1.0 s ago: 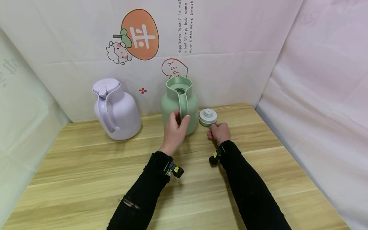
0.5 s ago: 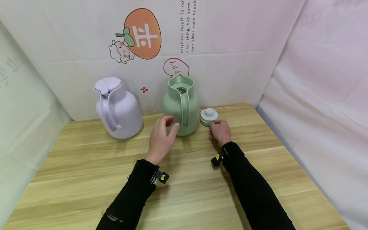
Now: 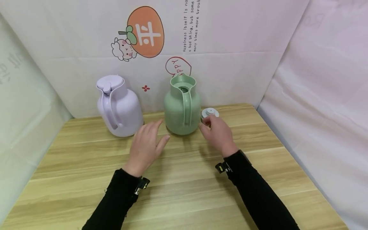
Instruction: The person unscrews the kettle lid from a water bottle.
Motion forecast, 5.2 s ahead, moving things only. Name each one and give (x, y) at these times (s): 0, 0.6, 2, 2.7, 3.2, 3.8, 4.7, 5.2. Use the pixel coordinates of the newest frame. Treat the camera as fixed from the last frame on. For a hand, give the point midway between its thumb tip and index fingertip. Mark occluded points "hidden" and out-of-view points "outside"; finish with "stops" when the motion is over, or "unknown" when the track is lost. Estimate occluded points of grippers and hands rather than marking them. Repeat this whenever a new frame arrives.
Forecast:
right hand: (205, 123) (176, 145) (170, 142) (152, 123) (144, 106) (144, 101) (131, 101) (131, 101)

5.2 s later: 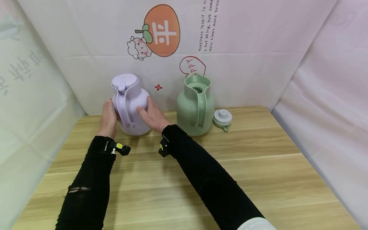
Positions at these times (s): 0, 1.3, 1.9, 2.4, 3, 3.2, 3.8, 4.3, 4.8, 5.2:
lavender kettle: (132, 109) (140, 117) (145, 122) (150, 127) (155, 133) (157, 134) (163, 139) (167, 144) stops
lavender kettle lid: (125, 81) (133, 90) (138, 95) (144, 99) (150, 104) (152, 106) (157, 110) (162, 113) stops
left hand: (118, 101) (121, 105) (127, 110) (131, 115) (137, 121) (139, 123) (143, 127) (147, 130) stops
right hand: (144, 101) (157, 108) (163, 114) (168, 119) (173, 124) (175, 126) (180, 132) (185, 136) (188, 137) (184, 132)

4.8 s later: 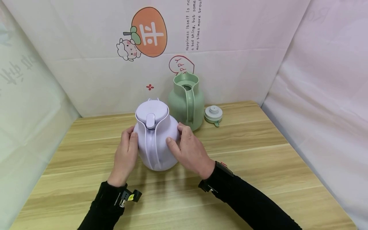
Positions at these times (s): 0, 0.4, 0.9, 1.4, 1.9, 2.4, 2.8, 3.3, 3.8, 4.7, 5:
left hand: (138, 129) (138, 129) (136, 129) (132, 135) (149, 142) (160, 146) (166, 148) (166, 148) (163, 146) (162, 148) (162, 149)
right hand: (177, 132) (173, 128) (174, 127) (174, 127) (175, 127) (176, 128) (176, 128) (175, 128) (174, 127) (178, 118) (170, 102)

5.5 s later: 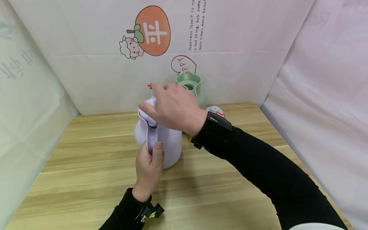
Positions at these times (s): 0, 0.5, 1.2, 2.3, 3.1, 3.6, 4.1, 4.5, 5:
right hand: (151, 96) (152, 112) (156, 113) (156, 114) (154, 113) stops

